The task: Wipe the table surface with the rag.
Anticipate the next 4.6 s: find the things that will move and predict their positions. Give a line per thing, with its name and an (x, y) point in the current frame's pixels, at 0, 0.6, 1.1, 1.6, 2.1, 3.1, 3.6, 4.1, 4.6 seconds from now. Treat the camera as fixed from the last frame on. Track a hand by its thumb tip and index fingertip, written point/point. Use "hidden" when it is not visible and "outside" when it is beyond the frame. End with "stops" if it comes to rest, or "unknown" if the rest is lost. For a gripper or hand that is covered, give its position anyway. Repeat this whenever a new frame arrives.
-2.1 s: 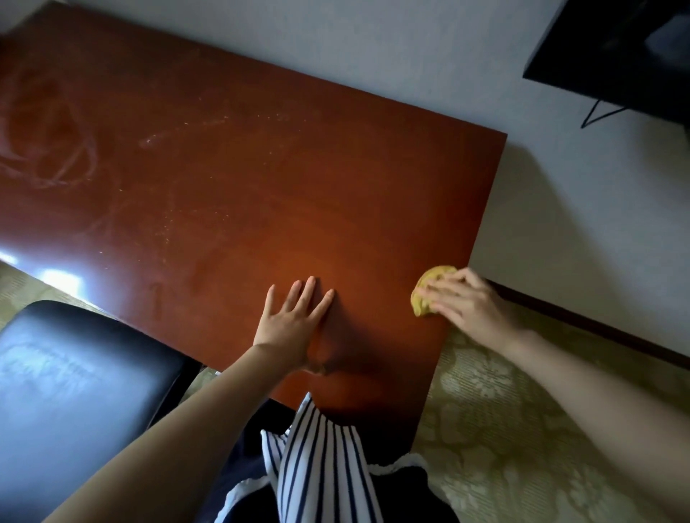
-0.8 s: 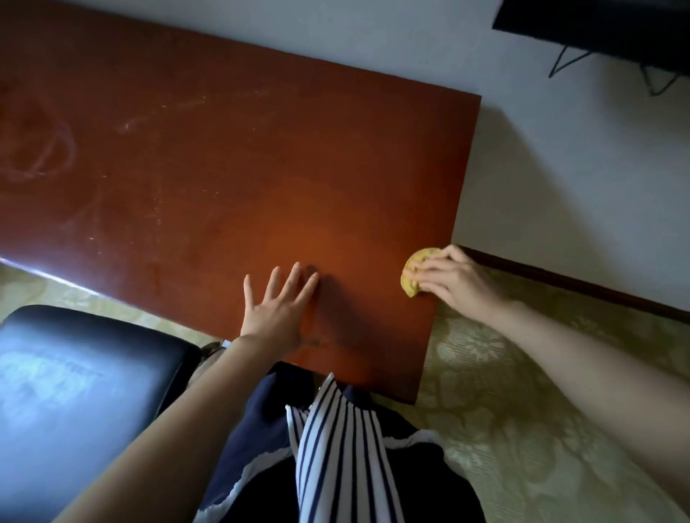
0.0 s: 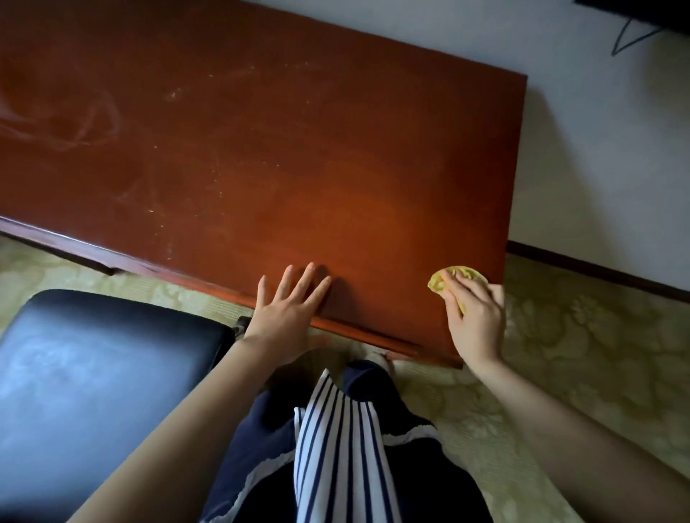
yellow rag: (455, 281) (338, 313) (299, 173) (259, 180) (293, 276) (236, 239) (336, 233) (348, 118) (280, 119)
left hand: (335, 333)/(330, 269) (257, 326)/(254, 263) (231, 283)/(200, 242) (215, 281)/(201, 242) (199, 282)/(200, 241) (208, 277)/(203, 240) (227, 230)/(214, 233) (254, 194)/(247, 205) (253, 170)/(245, 188)
right hand: (448, 294)/(450, 273) (335, 330)/(326, 307) (292, 173)/(287, 160) (257, 192)/(244, 179) (300, 295)/(279, 286) (237, 253)/(221, 244) (339, 251)/(324, 240) (350, 126)/(341, 113) (282, 128)/(270, 119)

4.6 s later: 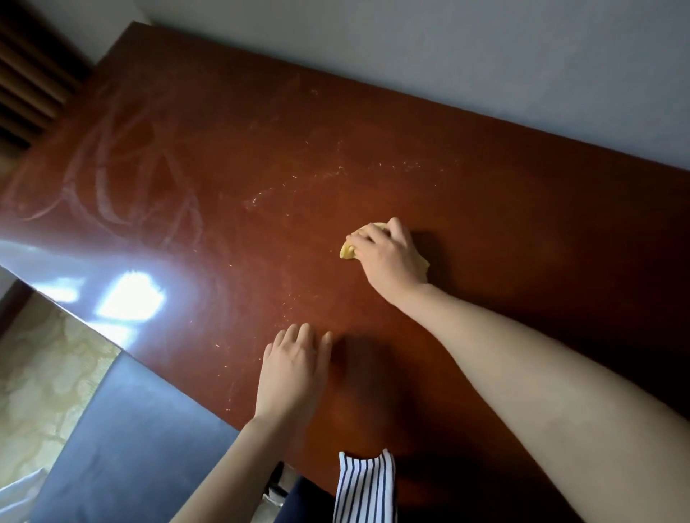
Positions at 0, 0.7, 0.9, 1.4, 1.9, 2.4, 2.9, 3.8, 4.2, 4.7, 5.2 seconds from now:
yellow rag: (367, 239) (367, 372) (383, 375) (545, 252) (632, 162) (461, 235) (603, 243) (495, 166) (472, 232) outside (627, 157)
left hand: (328, 332)/(316, 350) (359, 305)/(356, 281) (381, 299)/(382, 266) (411, 231)/(400, 203) (409, 226)/(398, 192) (410, 225)/(403, 194) (410, 228)/(404, 198) (412, 230)/(408, 199) (412, 229)/(400, 197) stops
right hand: (368, 251)/(355, 240) (351, 385)/(348, 365) (378, 387)/(365, 370) (545, 267)/(541, 244) (644, 160)/(652, 152) (457, 244)/(449, 229) (604, 257)/(601, 237) (496, 170)/(496, 158) (468, 242)/(458, 231) outside (630, 155)/(636, 143)

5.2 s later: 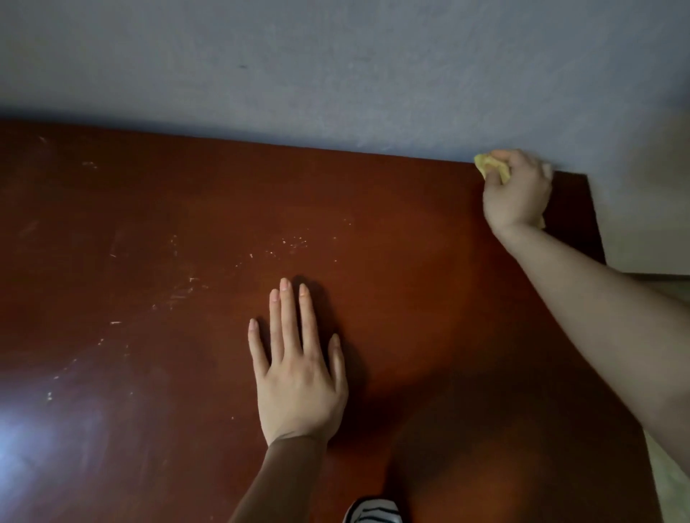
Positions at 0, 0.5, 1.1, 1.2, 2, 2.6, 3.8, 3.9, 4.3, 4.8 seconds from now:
yellow rag: (494, 168) (310, 208) (399, 215) (393, 187) (286, 245) (473, 208) (445, 288) (488, 268) (570, 200) (517, 180)
right hand: (498, 168)/(496, 153) (304, 221)/(291, 206) (397, 229)/(388, 211) (390, 192)/(383, 177) (282, 259)/(264, 244) (475, 211)/(470, 191) (442, 296)/(433, 277) (486, 276)/(480, 256) (577, 199)/(576, 183) (523, 179)/(522, 161)

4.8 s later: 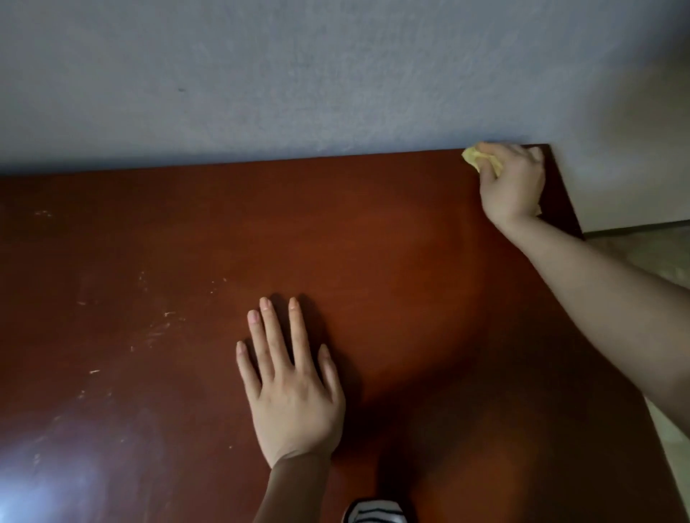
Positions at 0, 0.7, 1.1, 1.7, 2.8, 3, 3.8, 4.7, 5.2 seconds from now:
yellow rag: (483, 161) (319, 262) (256, 163) (260, 237) outside outside outside outside (344, 481)
left hand: (316, 348)/(286, 305) (317, 345)/(282, 304) (317, 348)/(282, 305) (306, 346)/(266, 306) outside outside outside outside outside
right hand: (488, 158)/(484, 141) (320, 282)/(301, 272) (253, 165)/(244, 154) (264, 249)/(230, 237) outside outside outside outside (362, 494)/(314, 474)

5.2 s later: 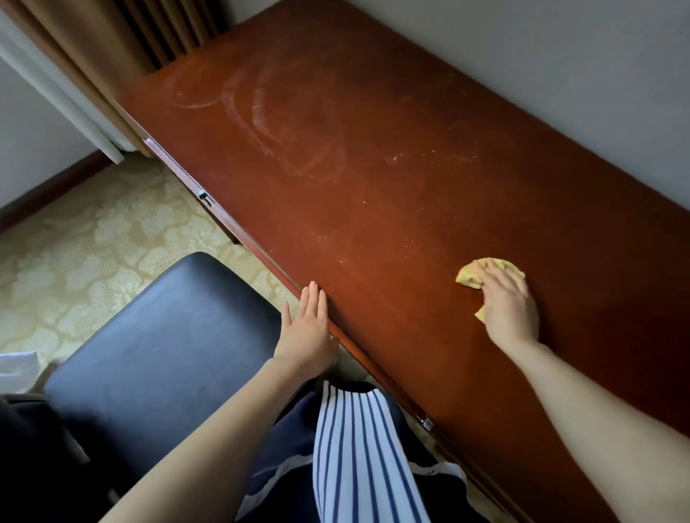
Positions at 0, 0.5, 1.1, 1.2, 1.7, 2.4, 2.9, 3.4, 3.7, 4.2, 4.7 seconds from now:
yellow rag: (487, 278) (386, 305) (527, 367) (569, 366) (426, 342) (613, 483) (579, 406) (436, 363) (440, 346) (452, 232) (383, 283)
left hand: (335, 331)/(319, 284) (341, 336)/(321, 285) (365, 350)/(319, 286) (363, 350)/(321, 286) (363, 346)/(319, 284) (393, 360)/(354, 289) (393, 362)/(354, 288) (378, 352)/(361, 284) (373, 344)/(363, 285) (363, 342)/(359, 282) (360, 333)/(358, 286)
right hand: (487, 294)/(479, 261) (378, 321)/(365, 294) (519, 394)/(516, 359) (560, 379)/(562, 349) (427, 355)/(409, 320) (603, 494)/(622, 484) (566, 404)/(577, 388) (451, 402)/(421, 347) (473, 368)/(425, 336) (459, 249)/(443, 215) (390, 300)/(362, 271)

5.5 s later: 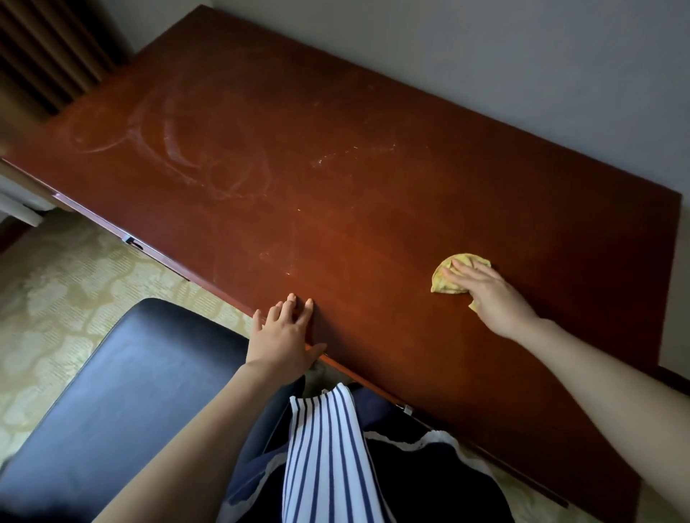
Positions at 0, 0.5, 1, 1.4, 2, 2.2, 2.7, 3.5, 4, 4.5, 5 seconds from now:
yellow rag: (459, 273) (437, 209) (390, 293) (387, 347) (394, 353) (398, 359) (381, 249) (362, 306) (368, 308) (368, 309) (427, 127)
left hand: (326, 338)/(310, 291) (318, 337)/(308, 290) (322, 331)/(308, 290) (364, 340)/(341, 316) (384, 365)/(361, 355) (370, 366)/(367, 370) (343, 257)/(346, 256) (334, 335)/(348, 317) (331, 321)/(330, 308) (330, 292)/(339, 289) (350, 127)/(368, 124)
right hand: (482, 294)/(447, 262) (446, 227)/(426, 195) (408, 311)/(371, 284) (397, 337)/(385, 309) (396, 336)/(397, 333) (392, 333)/(393, 333) (416, 236)/(415, 228) (364, 303)/(357, 285) (396, 312)/(404, 298) (411, 280)/(403, 278) (476, 112)/(485, 97)

